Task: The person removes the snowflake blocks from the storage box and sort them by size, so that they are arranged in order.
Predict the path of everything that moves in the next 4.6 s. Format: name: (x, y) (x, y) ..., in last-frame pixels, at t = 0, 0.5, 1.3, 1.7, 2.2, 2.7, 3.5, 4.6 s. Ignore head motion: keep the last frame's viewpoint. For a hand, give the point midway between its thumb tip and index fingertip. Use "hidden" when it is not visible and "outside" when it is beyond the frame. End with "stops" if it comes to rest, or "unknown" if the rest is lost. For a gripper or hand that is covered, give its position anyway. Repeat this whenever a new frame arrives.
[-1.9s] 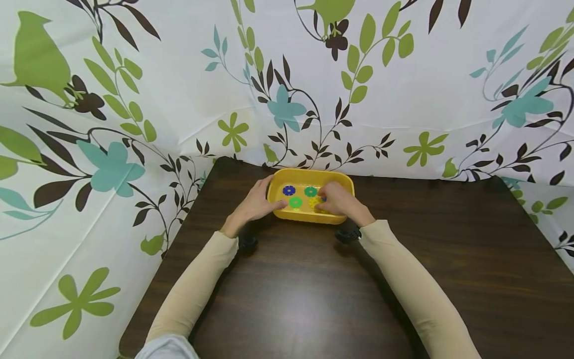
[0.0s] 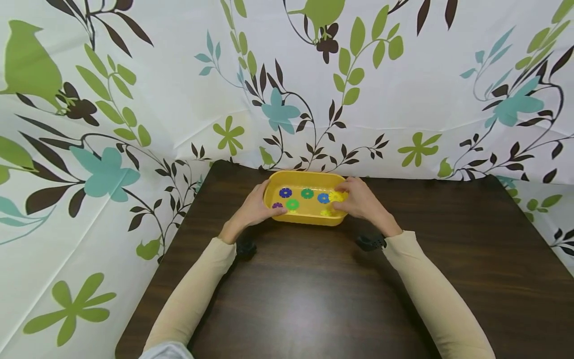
yellow snowflake block: (335, 197) (359, 196) (357, 207) stops
right hand: (333, 198) (357, 198) (356, 208) (356, 206) (346, 188) (325, 200) (322, 204) (321, 205)

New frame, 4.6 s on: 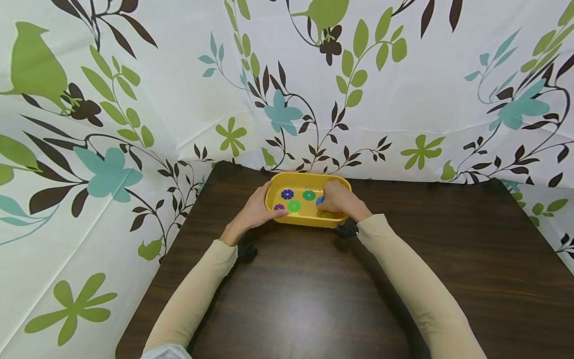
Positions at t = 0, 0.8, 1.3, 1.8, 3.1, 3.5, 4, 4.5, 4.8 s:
light blue snowflake block: (320, 200) (330, 199) (345, 199) (366, 199) (376, 210) stops
right hand: (322, 207) (327, 202) (343, 203) (365, 202) (378, 214) (375, 203) (348, 193) (321, 193) (315, 200)

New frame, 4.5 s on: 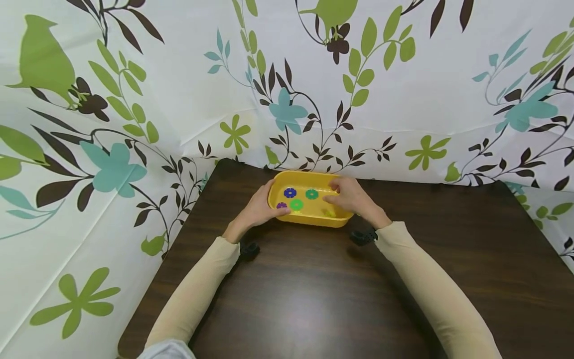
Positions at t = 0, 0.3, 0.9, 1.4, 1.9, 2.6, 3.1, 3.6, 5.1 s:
dark green snowflake block: (311, 194) (311, 194) (311, 194) (311, 195) (311, 197) (319, 195) (334, 193) (358, 197) (395, 213)
right hand: (325, 193) (318, 199) (310, 200) (310, 200) (312, 202) (320, 201) (333, 198) (359, 199) (396, 216)

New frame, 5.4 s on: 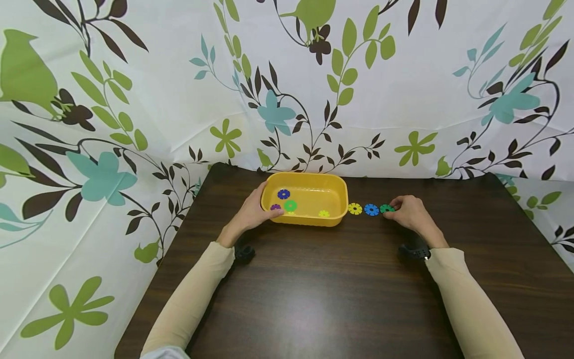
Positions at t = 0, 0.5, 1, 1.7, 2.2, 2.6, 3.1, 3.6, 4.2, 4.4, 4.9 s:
right hand: (390, 212) (385, 202) (345, 194) (299, 196) (288, 209) (285, 212) (286, 211) (285, 205) stops

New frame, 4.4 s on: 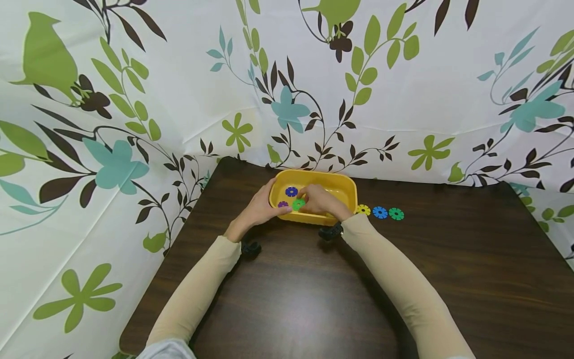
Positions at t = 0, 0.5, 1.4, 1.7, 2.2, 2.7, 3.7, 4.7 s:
light green snowflake block: (299, 203) (301, 200) (338, 193) (359, 194) (392, 202) (412, 212) stops
right hand: (295, 206) (296, 203) (338, 196) (359, 196) (394, 204) (414, 213) (412, 209) (306, 189)

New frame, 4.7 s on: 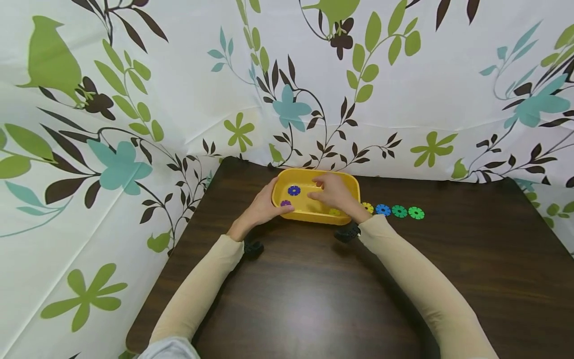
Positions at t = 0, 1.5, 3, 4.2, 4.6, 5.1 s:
dark blue snowflake block: (294, 190) (292, 191) (336, 191) (410, 204) (425, 210) (434, 212)
right hand: (309, 188) (290, 197) (334, 193) (411, 206) (427, 212) (437, 215)

